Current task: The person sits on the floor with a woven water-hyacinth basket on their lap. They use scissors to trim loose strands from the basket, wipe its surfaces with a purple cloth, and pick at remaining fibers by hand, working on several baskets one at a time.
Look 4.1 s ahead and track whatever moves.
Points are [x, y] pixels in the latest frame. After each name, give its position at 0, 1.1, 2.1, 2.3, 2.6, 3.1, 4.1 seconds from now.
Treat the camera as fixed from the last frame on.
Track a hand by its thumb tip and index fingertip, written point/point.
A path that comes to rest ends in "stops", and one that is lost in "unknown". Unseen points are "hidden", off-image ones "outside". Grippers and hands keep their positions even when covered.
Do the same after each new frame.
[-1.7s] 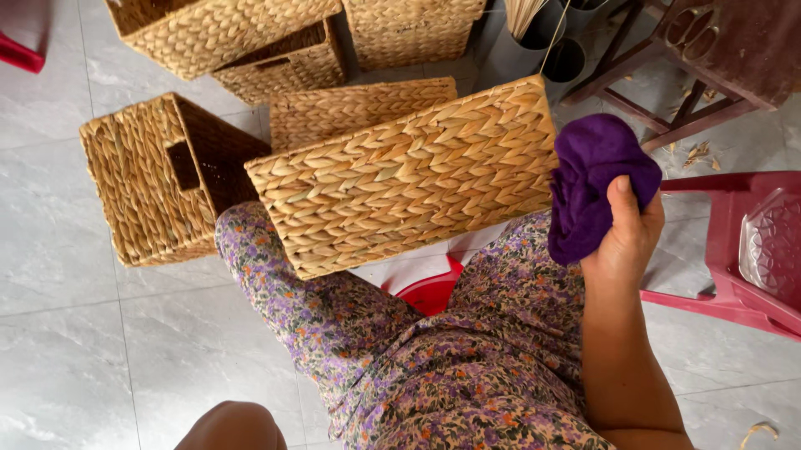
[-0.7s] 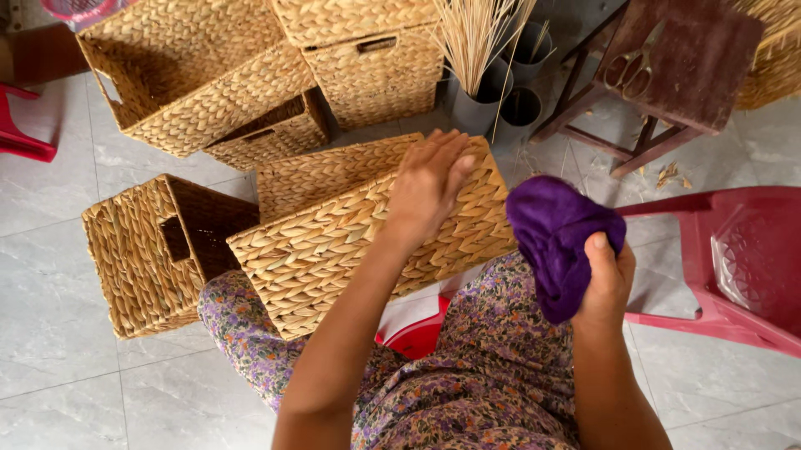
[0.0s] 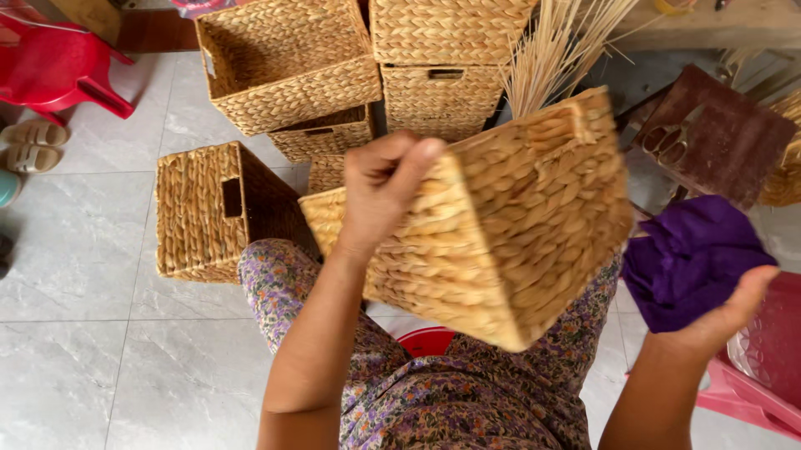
woven water-hyacinth basket: [482, 225] [460, 248] [456, 255] [453, 256] [460, 255] [465, 255] [468, 251]
purple cloth: [695, 260] [357, 277] [403, 270] [542, 236] [513, 245] [421, 263] [468, 329]
left hand: [432, 151]/[417, 183] [340, 190]/[331, 226] [341, 186]/[339, 223] [347, 181]/[352, 216] [348, 179]/[358, 211] [342, 181]/[346, 218] [344, 180]/[353, 213]
right hand: [763, 274]/[714, 230] [350, 341]/[321, 288] [396, 308]/[378, 277] [523, 249]/[526, 217] [474, 262]/[492, 226] [419, 303]/[400, 259] [451, 359]/[435, 330]

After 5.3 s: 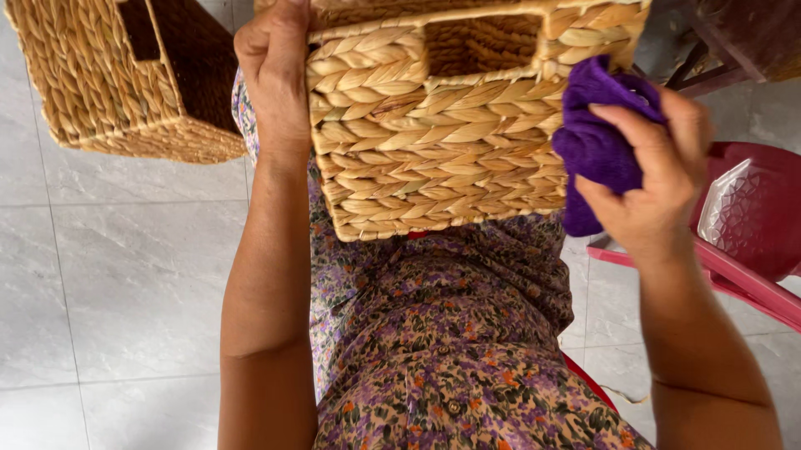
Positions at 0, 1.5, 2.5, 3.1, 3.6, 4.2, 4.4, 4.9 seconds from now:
woven water-hyacinth basket: [457, 119] [482, 111] [430, 98] [455, 103] [472, 125] [474, 117] stops
purple cloth: [603, 140] [322, 102] [362, 99] stops
metal scissors: hidden hidden outside [660, 64] [685, 228] [571, 222] [552, 221] [538, 218]
left hand: [288, 4]/[293, 66] [273, 217]/[236, 144] [293, 208]/[198, 162] [311, 220]/[207, 166] [436, 231]/[458, 196] [459, 187]/[458, 175] [449, 193]/[453, 173] [449, 188]/[453, 171]
right hand: [550, 153]/[584, 103] [294, 193]/[300, 72] outside [653, 69]/[670, 44] [651, 255]/[676, 184] [584, 261]/[583, 202] [568, 261]/[563, 203] [557, 245]/[541, 200]

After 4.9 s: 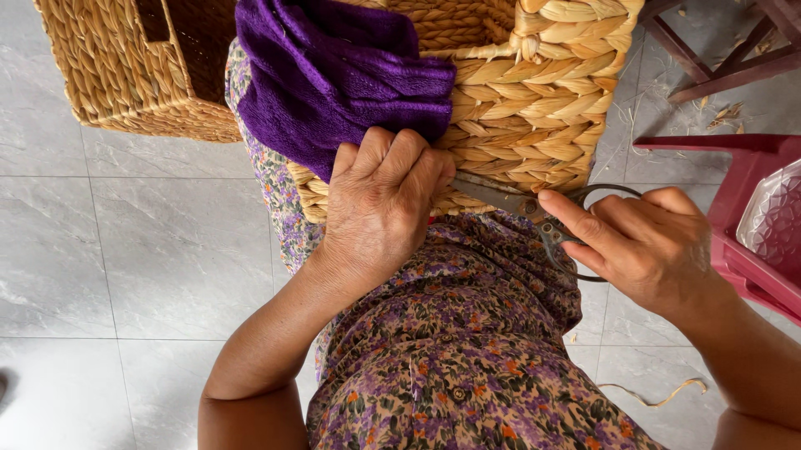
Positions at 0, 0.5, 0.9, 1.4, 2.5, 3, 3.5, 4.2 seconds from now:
woven water-hyacinth basket: [469, 106] [457, 121] [449, 112] [447, 102] [458, 108] [455, 105] [458, 89] [453, 101]
purple cloth: [335, 81] [335, 81] [335, 81] [335, 81] [335, 81] [290, 115] [543, 111] [420, 138]
metal scissors: [544, 215] [637, 232] [628, 227] [621, 215] [674, 154] [651, 121] [676, 76] [662, 87]
left hand: [444, 181]/[448, 164] [463, 280]/[470, 268] [501, 206]/[510, 185] [508, 199]/[518, 182] [432, 231]/[423, 171] [326, 154]/[294, 117] [576, 183]/[602, 133] [497, 191]/[491, 135]
right hand: [565, 244]/[549, 196] [639, 254]/[659, 215] [631, 254]/[647, 214] [636, 251]/[631, 202] [649, 175]/[680, 148] [606, 168]/[648, 128] [623, 132]/[666, 92] [615, 136]/[666, 92]

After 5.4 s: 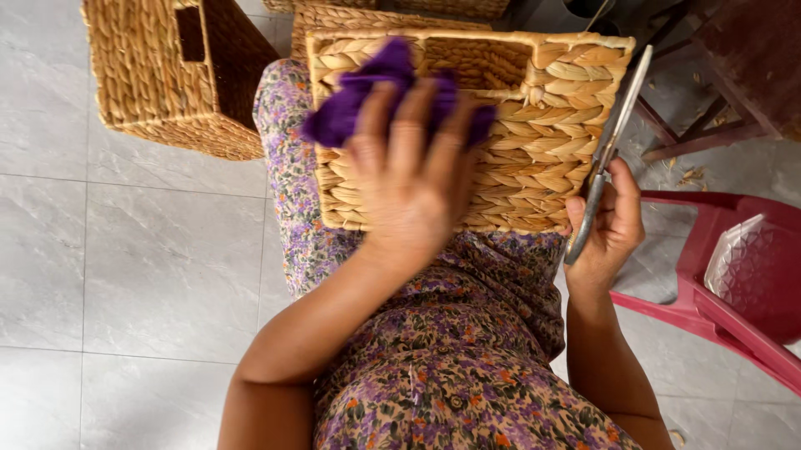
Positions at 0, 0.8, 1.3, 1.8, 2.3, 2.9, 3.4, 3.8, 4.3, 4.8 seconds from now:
woven water-hyacinth basket: [463, 131] [454, 140] [447, 143] [447, 143] [447, 140] [441, 117] [443, 94] [437, 96] stops
purple cloth: [390, 106] [311, 151] [574, 196] [642, 203] [690, 189] [657, 148] [361, 78] [409, 78] stops
metal scissors: [606, 160] [591, 176] [644, 187] [688, 158] [749, 165] [731, 117] [370, 107] [508, 52] [472, 210] [455, 199]
left hand: [470, 147]/[457, 102] [332, 174]/[322, 135] [565, 262]/[587, 211] [611, 128]/[601, 51] [292, 45]/[298, 77] [291, 3]/[296, 47] [262, 55]/[263, 57] [340, 203]/[337, 194] [358, 184]/[367, 191] [354, 187]/[363, 196]
right hand: [571, 196]/[610, 161] [565, 202]/[590, 164] [606, 223]/[598, 179] [657, 223]/[637, 177] [693, 214]/[689, 167] [665, 181]/[681, 131] [406, 141]/[394, 87] [478, 106]/[501, 23] [481, 244]/[465, 198] [457, 228]/[450, 204]

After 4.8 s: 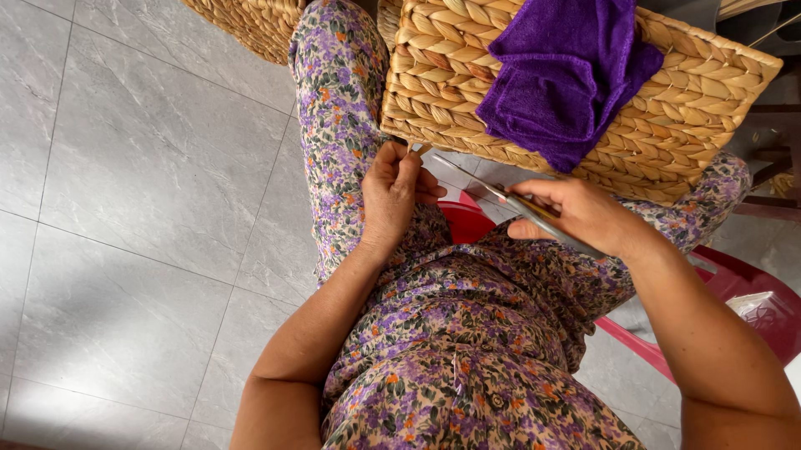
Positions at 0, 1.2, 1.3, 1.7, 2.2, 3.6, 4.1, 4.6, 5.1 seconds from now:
woven water-hyacinth basket: [569, 98] [569, 98] [569, 98] [569, 98] [569, 98] [555, 95] [571, 89] [571, 89] [550, 90]
purple cloth: [569, 77] [569, 77] [569, 77] [569, 77] [569, 77] [612, 99] [602, 86] stops
metal scissors: [516, 202] [491, 180] [493, 181] [562, 217] [419, 188] [357, 100] [386, 105] [599, 162] [616, 135]
left hand: [410, 152]/[416, 163] [409, 161]/[413, 176] [410, 163]/[413, 178] [454, 224]/[461, 200] [399, 186]/[433, 175] [313, 98]/[333, 117] [330, 105]/[360, 107] [563, 147]/[566, 116] [553, 44]/[552, 41]
right hand: [511, 234]/[504, 203] [485, 211]/[481, 179] [489, 215]/[483, 180] [546, 247]/[536, 203] [439, 245]/[450, 181] [564, 128]/[575, 111] [456, 203]/[474, 156] [565, 206]/[610, 159] [595, 180]/[630, 129]

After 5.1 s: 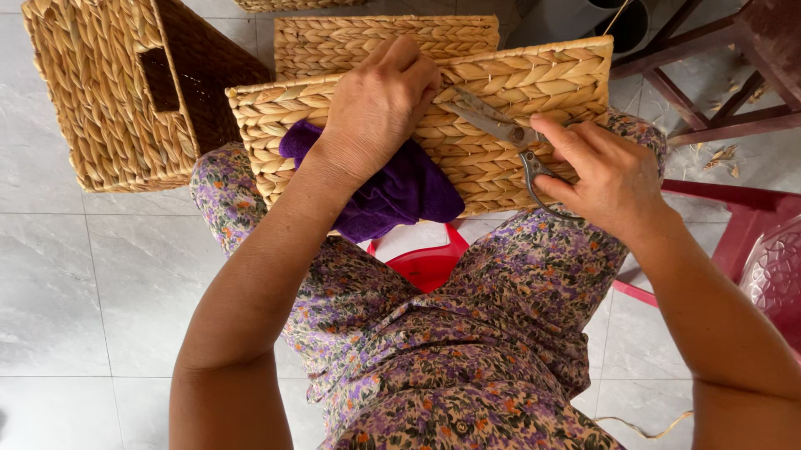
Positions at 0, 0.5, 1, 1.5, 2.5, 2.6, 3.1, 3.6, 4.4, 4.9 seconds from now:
woven water-hyacinth basket: [428, 131] [429, 132] [427, 139] [427, 139] [427, 139] [427, 139] [423, 139] [424, 145] [419, 142] [453, 135]
purple cloth: [382, 188] [382, 188] [382, 188] [382, 188] [555, 130] [530, 135] [295, 183] [484, 130] [550, 157] [322, 144]
metal scissors: [519, 138] [516, 131] [508, 135] [492, 174] [104, 106] stops
left hand: [426, 83]/[420, 83] [423, 85]/[428, 70] [413, 54]/[417, 40] [239, 161]/[243, 151] [126, 98]/[89, 70] [131, 105]/[102, 82] [262, 137]/[243, 100] [267, 139]/[247, 105] [239, 141]/[231, 109] [148, 175]/[133, 174]
right hand: [538, 175]/[538, 121] [536, 170]/[530, 109] [532, 173]/[522, 120] [489, 203]/[503, 155] [567, 151]/[567, 128] [551, 154]/[550, 133] [343, 191]/[319, 173] [502, 158]/[497, 136] [552, 169]/[562, 138] [379, 208]/[368, 174]

